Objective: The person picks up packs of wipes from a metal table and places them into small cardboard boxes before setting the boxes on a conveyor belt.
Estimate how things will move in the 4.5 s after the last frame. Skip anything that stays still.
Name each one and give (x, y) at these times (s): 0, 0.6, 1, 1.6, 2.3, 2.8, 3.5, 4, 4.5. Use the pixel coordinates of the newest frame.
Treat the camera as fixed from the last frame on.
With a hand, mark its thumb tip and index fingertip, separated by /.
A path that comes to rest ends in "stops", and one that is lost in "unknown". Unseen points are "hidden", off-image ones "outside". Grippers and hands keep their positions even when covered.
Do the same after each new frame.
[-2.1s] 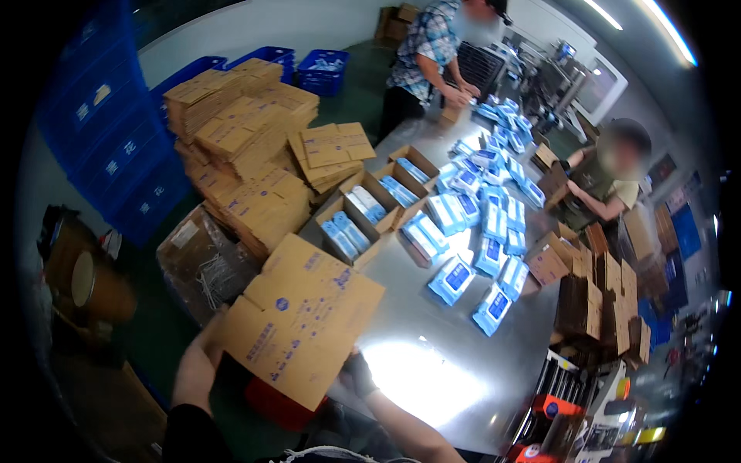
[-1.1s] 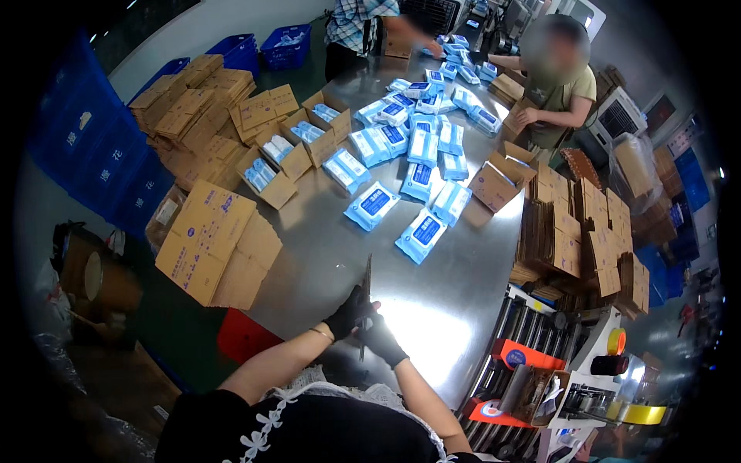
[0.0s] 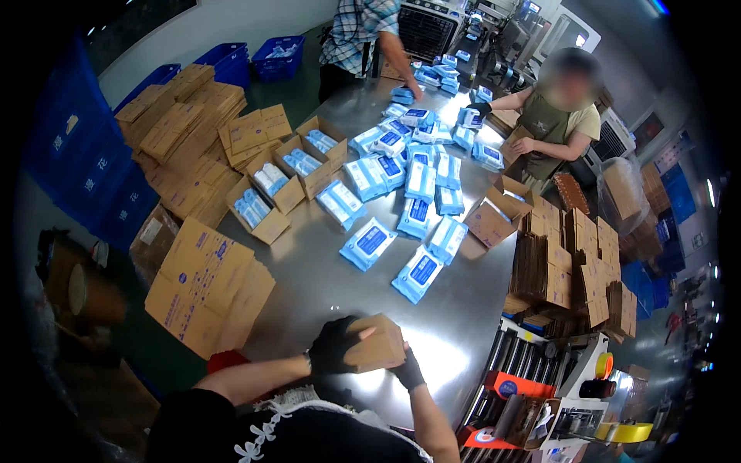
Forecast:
small cardboard box: (374, 344) (361, 354) (362, 351) (365, 371) (394, 353) (457, 394) hidden hidden hidden
small cardboard box: (199, 285) (199, 285) (199, 285) (199, 285) (199, 285) (199, 285) (200, 290) (366, 348) (375, 336)
blue wipe packs: (417, 274) (412, 270) (371, 246) (382, 368) (400, 350) hidden hidden hidden hidden
left hand: (363, 366)/(377, 334) (335, 344)/(334, 334) (337, 349)/(335, 335) (371, 350)/(364, 346) (384, 371)/(382, 355) (430, 400)/(438, 389) (190, 279)/(174, 260) (388, 352)/(386, 334) (356, 327)/(363, 313)
right hand: (398, 347)/(396, 339) (408, 284)/(422, 293) (375, 243)/(376, 245) (386, 379)/(386, 360) (380, 372)/(385, 360) (432, 390)/(459, 377) (238, 324)/(245, 321) (370, 354)/(380, 333) (382, 351)/(395, 339)

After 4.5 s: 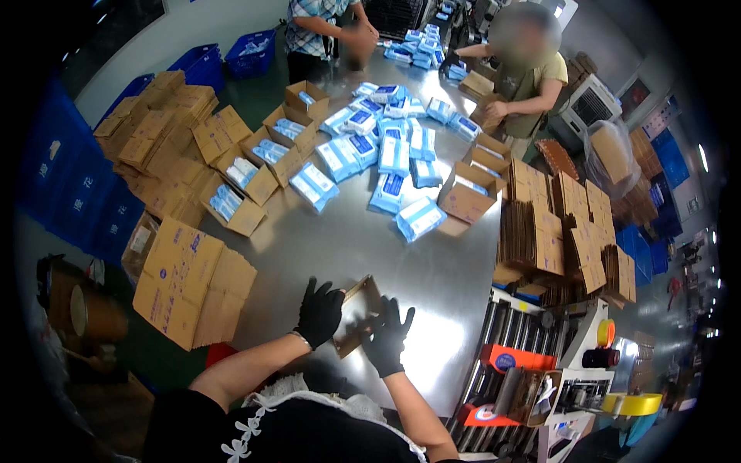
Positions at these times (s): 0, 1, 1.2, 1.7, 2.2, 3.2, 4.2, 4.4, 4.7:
small cardboard box: (357, 315) (349, 279) (329, 299) (330, 298) (330, 291) (370, 315) (383, 321) (428, 365) (465, 393)
blue wipe packs: (394, 156) (394, 156) (394, 156) (387, 159) (384, 151) (368, 317) hidden hidden hidden
left hand: (339, 308)/(344, 292) (324, 291)/(326, 275) (313, 288)/(311, 279) (309, 312)/(306, 304) (312, 307)/(309, 300) (356, 310)/(346, 305) (367, 320)/(369, 304) (398, 367)/(407, 359) (326, 349)/(333, 326)
right hand: (367, 330)/(380, 317) (365, 316)/(373, 309) (346, 322)/(351, 305) (386, 162)/(400, 162) (385, 154)/(390, 148) (378, 343)/(384, 330) (354, 311)/(362, 291) (397, 354)/(411, 339) (475, 371)/(464, 363)

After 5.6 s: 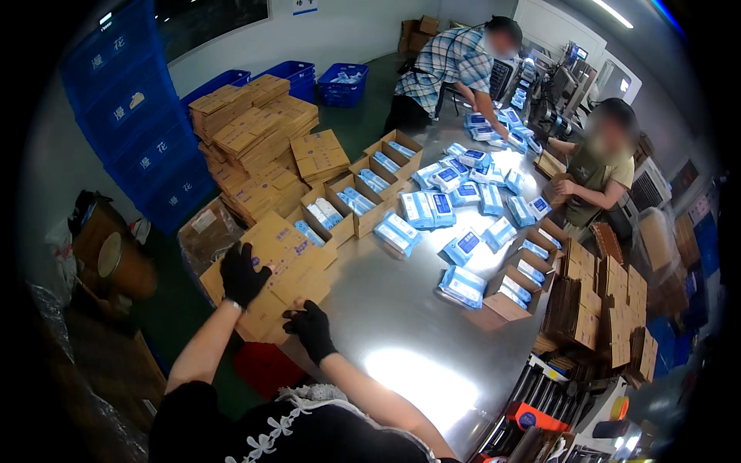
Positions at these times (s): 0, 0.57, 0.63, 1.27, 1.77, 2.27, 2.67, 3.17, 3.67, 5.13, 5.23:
small cardboard box: (264, 272) (372, 304) (412, 324) (420, 369) (412, 364) (415, 349) (383, 359) (390, 351) (399, 352) (490, 427) (495, 432)
blue wipe packs: (417, 210) (417, 210) (417, 210) (417, 210) (417, 210) (417, 210) (417, 210) (385, 221) (425, 287) hidden hidden
left hand: (270, 271)/(249, 250) (333, 295)/(322, 267) (383, 332)/(375, 300) (398, 359)/(406, 349) (409, 373)/(414, 351) (382, 350)/(387, 338) (368, 360)/(361, 346) (370, 345)/(366, 337) (397, 346)/(403, 337) (448, 429)/(462, 419) (445, 431)/(460, 415)
right hand: (292, 314)/(293, 308) (384, 339)/(391, 327) (423, 351)/(428, 334) (440, 374)/(464, 363) (423, 360)/(424, 358) (402, 360)/(411, 369) (397, 280)/(400, 280) (397, 237)/(396, 237) (435, 314)/(431, 304) (465, 418)/(478, 408) (496, 428)/(499, 420)

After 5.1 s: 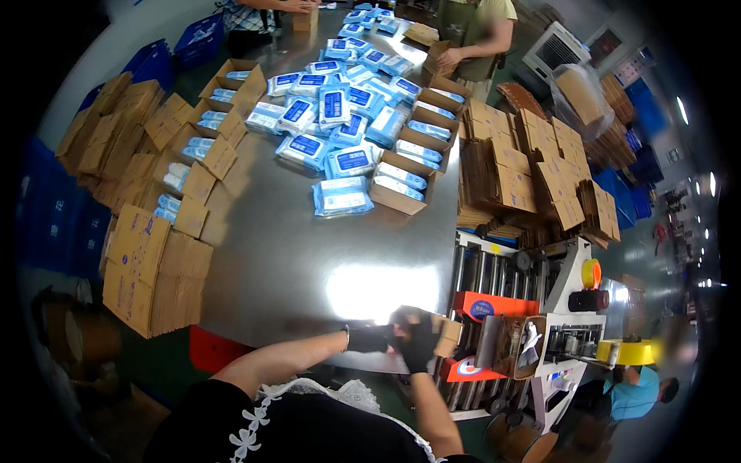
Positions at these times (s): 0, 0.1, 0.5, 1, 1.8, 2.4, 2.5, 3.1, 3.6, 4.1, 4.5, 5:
small cardboard box: (134, 269) (134, 269) (152, 263) (241, 249) (304, 292) (308, 275) (305, 265) (296, 295) (301, 294) (326, 295) (317, 299) (320, 294)
blue wipe packs: (333, 106) (333, 106) (333, 106) (333, 106) (333, 106) (333, 106) (333, 106) (344, 113) (359, 114) (303, 280) (305, 297) (316, 289)
left hand: (388, 348)/(400, 331) (378, 354)/(389, 330) (123, 249)/(112, 243) (209, 266)/(187, 246) (283, 274)/(287, 264) (285, 302)/(271, 258) (272, 293)/(262, 264) (268, 280)/(262, 268) (270, 273)/(262, 261) (312, 283)/(315, 267) (295, 279)/(289, 275) (314, 309)/(312, 295)
right hand: (404, 329)/(412, 313) (445, 329)/(446, 318) (263, 296)/(261, 282) (255, 271)/(258, 254) (311, 302)/(312, 295) (332, 267)/(322, 268) (299, 276)/(308, 280) (345, 105)/(362, 108) (361, 119)/(367, 104) (319, 303)/(315, 272) (328, 307)/(336, 288) (310, 323)/(318, 299)

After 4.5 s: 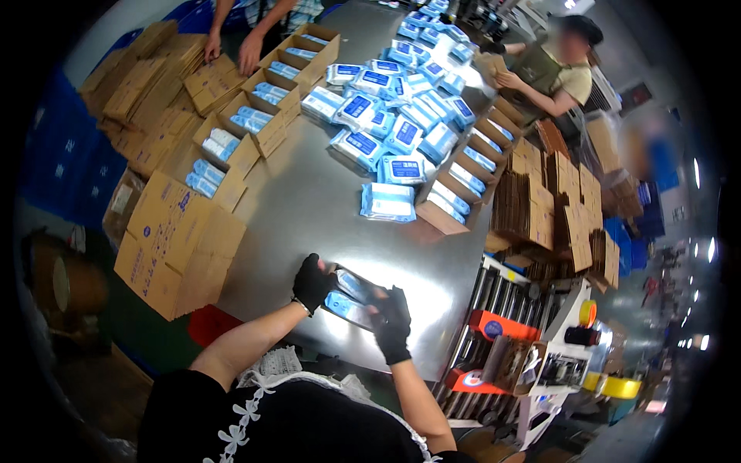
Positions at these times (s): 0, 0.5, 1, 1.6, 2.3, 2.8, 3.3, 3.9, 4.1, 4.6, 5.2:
small cardboard box: (350, 297) (353, 293) (399, 318) hidden hidden hidden hidden hidden hidden hidden hidden
small cardboard box: (164, 241) (164, 241) (164, 241) (174, 239) (174, 238) (342, 289) (338, 295) (359, 298) (373, 314) (352, 317) (359, 316)
blue wipe packs: (388, 203) (388, 203) (388, 203) (388, 203) (388, 203) (388, 203) (388, 203) (388, 203) (388, 203) (388, 203) (408, 181)
left hand: (332, 275)/(326, 270) (348, 307)/(347, 293) (388, 317)/(393, 302) (149, 225)/(134, 204) (155, 229)/(141, 211) (359, 310)/(354, 277) (313, 285)/(322, 274) (355, 323)/(365, 287) (355, 335)/(367, 282) (326, 303)/(324, 294) (340, 310)/(337, 304)
right hand: (370, 309)/(381, 292) (341, 321)/(351, 297) (370, 304)/(383, 293) (369, 289)/(376, 275) (296, 281)/(290, 276) (340, 293)/(349, 275) (361, 294)/(375, 275) (389, 295)/(384, 288) (419, 322)/(405, 312) (339, 296)/(342, 290) (413, 188)/(401, 169)

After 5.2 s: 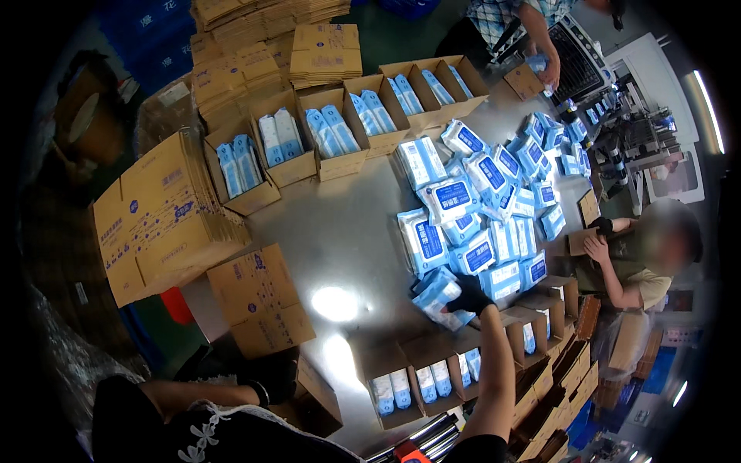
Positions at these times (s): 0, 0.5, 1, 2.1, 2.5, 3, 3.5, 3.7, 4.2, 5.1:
small cardboard box: (307, 399) (312, 401) (326, 407) (338, 434) (342, 446) (348, 460) outside hidden hidden hidden
small cardboard box: (261, 300) (261, 300) (261, 300) (261, 300) (261, 300) (261, 300) (261, 300) (258, 301) (291, 331) (274, 365)
blue wipe packs: (441, 297) (382, 298) (330, 418) (339, 435) hidden hidden hidden hidden hidden hidden
left hand: (293, 379)/(294, 370) (307, 367)/(303, 358) (322, 372)/(326, 369) (313, 417)/(321, 404) (335, 384)/(336, 376) (335, 420)/(347, 406) (256, 347)/(260, 325) (147, 186)/(133, 154) (226, 340)/(229, 321) (243, 341)/(257, 330)
right hand: (441, 309)/(443, 278) (384, 319)/(393, 293) (331, 422)/(346, 407) (322, 414)/(329, 406) (316, 428)/(350, 419) (329, 441)/(344, 437) (340, 435)/(353, 426) (266, 348)/(275, 346) (281, 372)/(291, 366) (298, 378)/(319, 367)

